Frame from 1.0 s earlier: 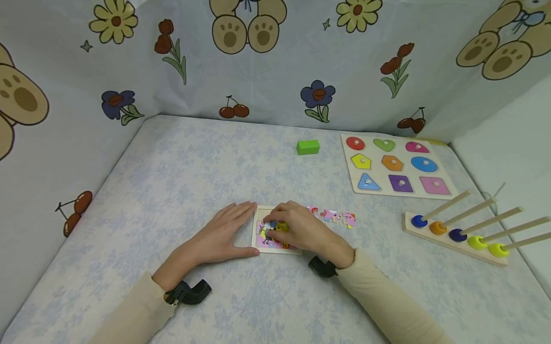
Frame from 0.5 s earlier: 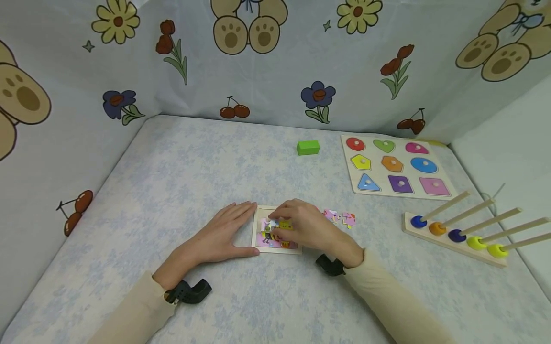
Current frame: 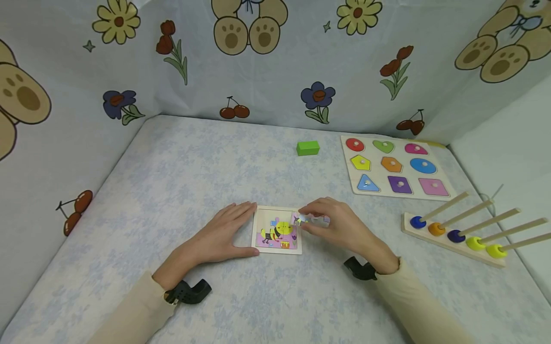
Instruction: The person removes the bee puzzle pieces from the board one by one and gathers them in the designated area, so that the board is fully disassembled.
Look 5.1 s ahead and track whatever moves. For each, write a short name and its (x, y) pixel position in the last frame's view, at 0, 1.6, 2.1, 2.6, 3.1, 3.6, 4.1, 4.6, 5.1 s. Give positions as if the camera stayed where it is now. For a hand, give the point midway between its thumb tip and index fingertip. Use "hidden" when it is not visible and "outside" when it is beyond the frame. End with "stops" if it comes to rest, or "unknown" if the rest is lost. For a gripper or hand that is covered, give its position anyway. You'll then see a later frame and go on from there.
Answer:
pink jigsaw piece with bee wing tip: (299, 220) (313, 230) hidden hidden hidden hidden hidden hidden hidden
jigsaw piece with bee stripes and blue wing: (275, 227) (275, 227) (275, 227) (275, 227) (276, 228) (277, 227) (277, 228) (280, 226) (294, 221)
right hand: (304, 224) (316, 234) (297, 229) (282, 228) (281, 229) (281, 229) (282, 229) (284, 229) (298, 222)

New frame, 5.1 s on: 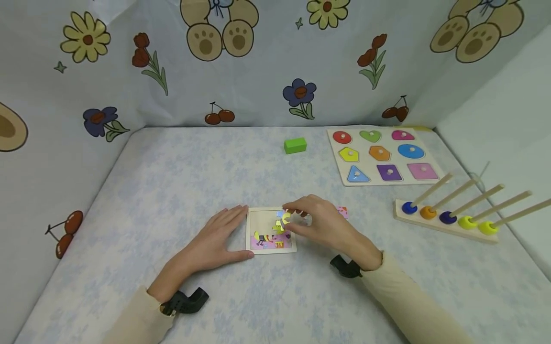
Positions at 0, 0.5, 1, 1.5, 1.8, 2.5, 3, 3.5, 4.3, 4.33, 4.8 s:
jigsaw piece with bee stripes and blue wing: (282, 220) (302, 221) (323, 225) stops
right hand: (287, 220) (307, 221) (329, 228) (330, 229) (329, 230) (320, 220) (291, 226) (280, 230) stops

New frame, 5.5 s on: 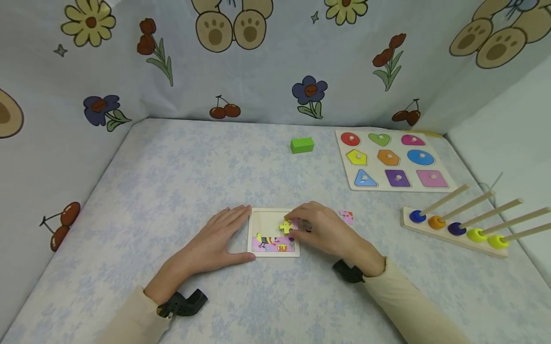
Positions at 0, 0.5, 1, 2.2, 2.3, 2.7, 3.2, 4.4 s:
jigsaw piece with yellow bee face: (289, 226) (312, 220) (337, 228) (348, 237) stops
right hand: (291, 230) (315, 224) (341, 233) (350, 238) (346, 235) (321, 229) (289, 235) (261, 244)

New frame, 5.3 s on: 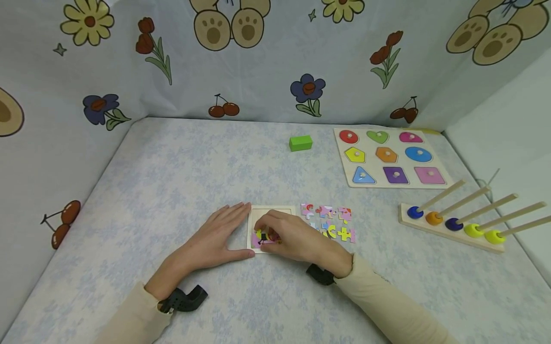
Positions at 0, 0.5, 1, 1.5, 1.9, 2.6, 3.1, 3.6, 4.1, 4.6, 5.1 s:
pink corner jigsaw piece with bee tail: (258, 240) (258, 239) (258, 239) (261, 234) (280, 230) (308, 248) (309, 248) (309, 251) (309, 251) hidden hidden
right hand: (262, 241) (261, 241) (262, 237) (265, 232) (285, 228) (312, 245) (313, 246) (305, 241) (282, 237) (278, 242) (278, 242)

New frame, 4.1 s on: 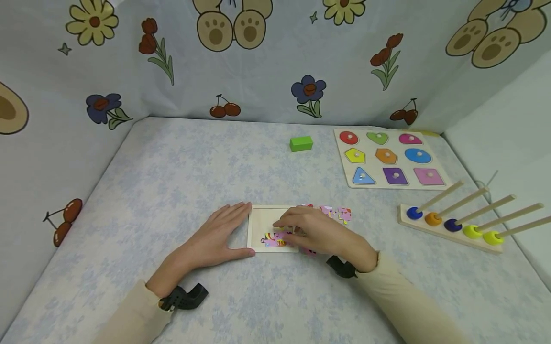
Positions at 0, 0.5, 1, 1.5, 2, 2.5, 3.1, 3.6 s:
right hand: (283, 236) (278, 242) (279, 242) (276, 242) (276, 240) (275, 240) (274, 246) (280, 242)

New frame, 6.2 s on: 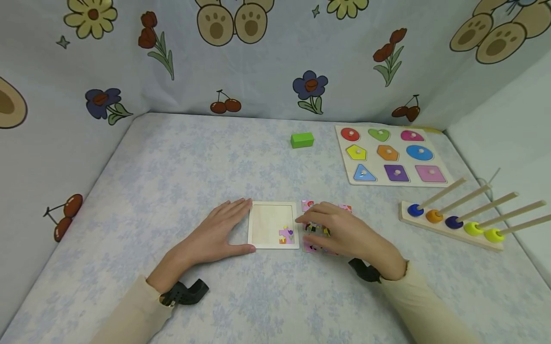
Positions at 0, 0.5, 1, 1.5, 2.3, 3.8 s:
right hand: (305, 234) (290, 236) (288, 240) stops

